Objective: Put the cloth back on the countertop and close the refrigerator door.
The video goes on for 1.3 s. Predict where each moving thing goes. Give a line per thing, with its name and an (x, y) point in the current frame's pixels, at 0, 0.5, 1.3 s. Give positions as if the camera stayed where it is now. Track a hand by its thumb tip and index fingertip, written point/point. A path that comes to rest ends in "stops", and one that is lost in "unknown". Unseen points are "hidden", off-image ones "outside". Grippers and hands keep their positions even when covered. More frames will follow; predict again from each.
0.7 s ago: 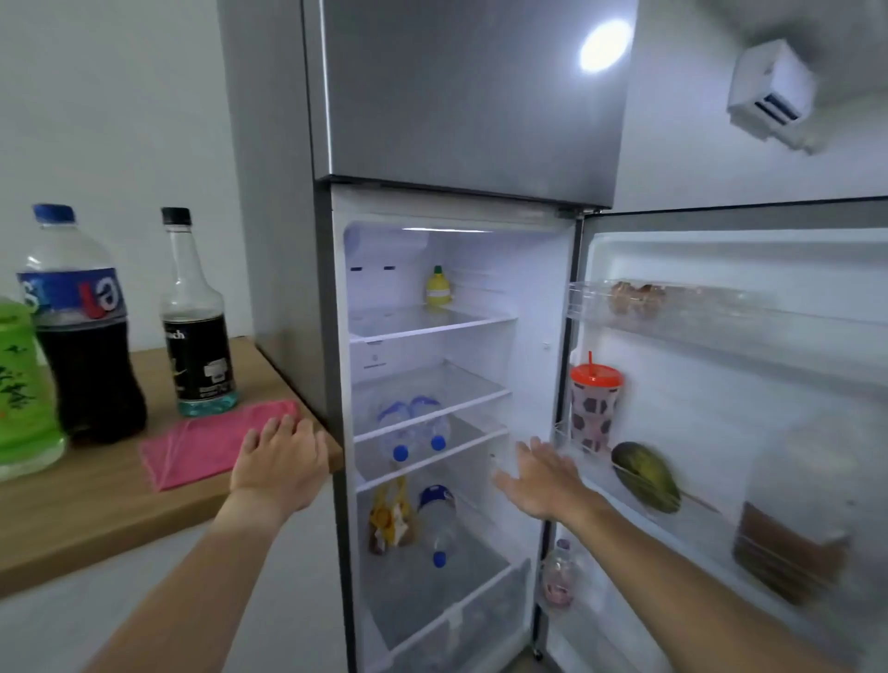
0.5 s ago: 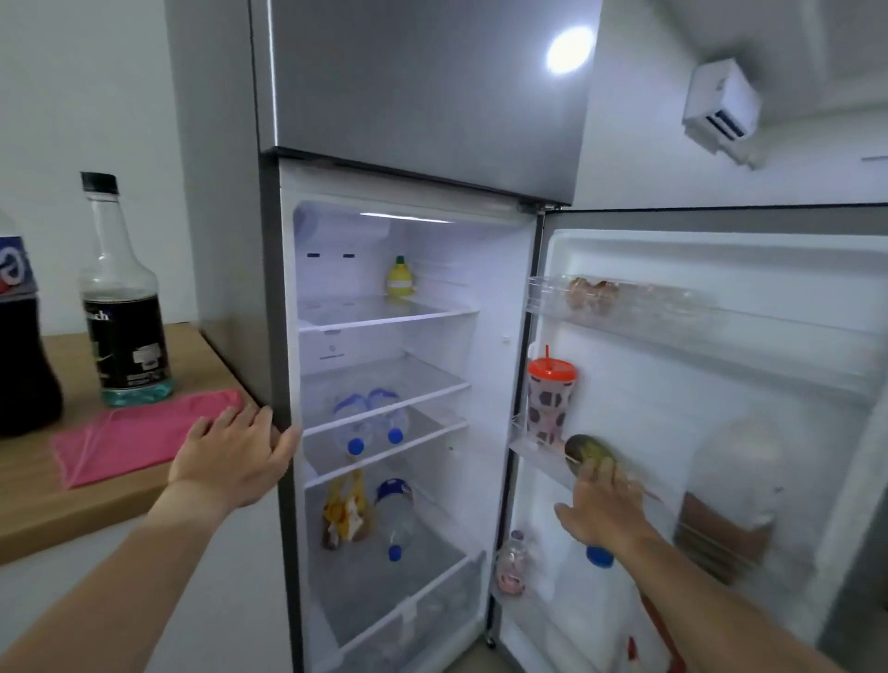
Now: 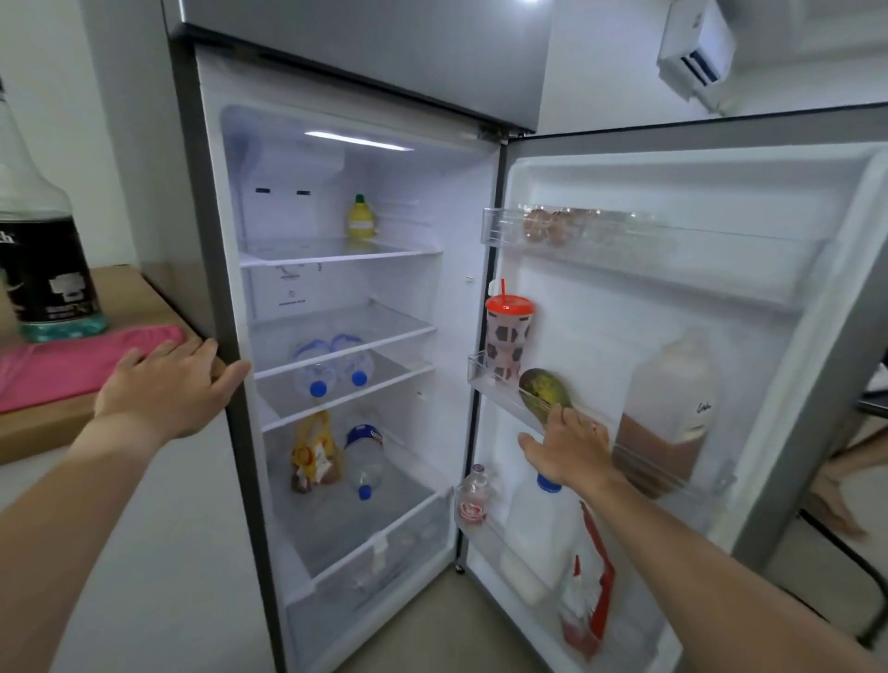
lower refrigerator door: (638, 382) (608, 382) (462, 324)
left hand: (242, 361)/(209, 342) (232, 371)/(215, 346) (76, 375)/(89, 369)
right hand: (522, 432)/(555, 412) (445, 449)/(472, 402) (123, 370)/(155, 354)

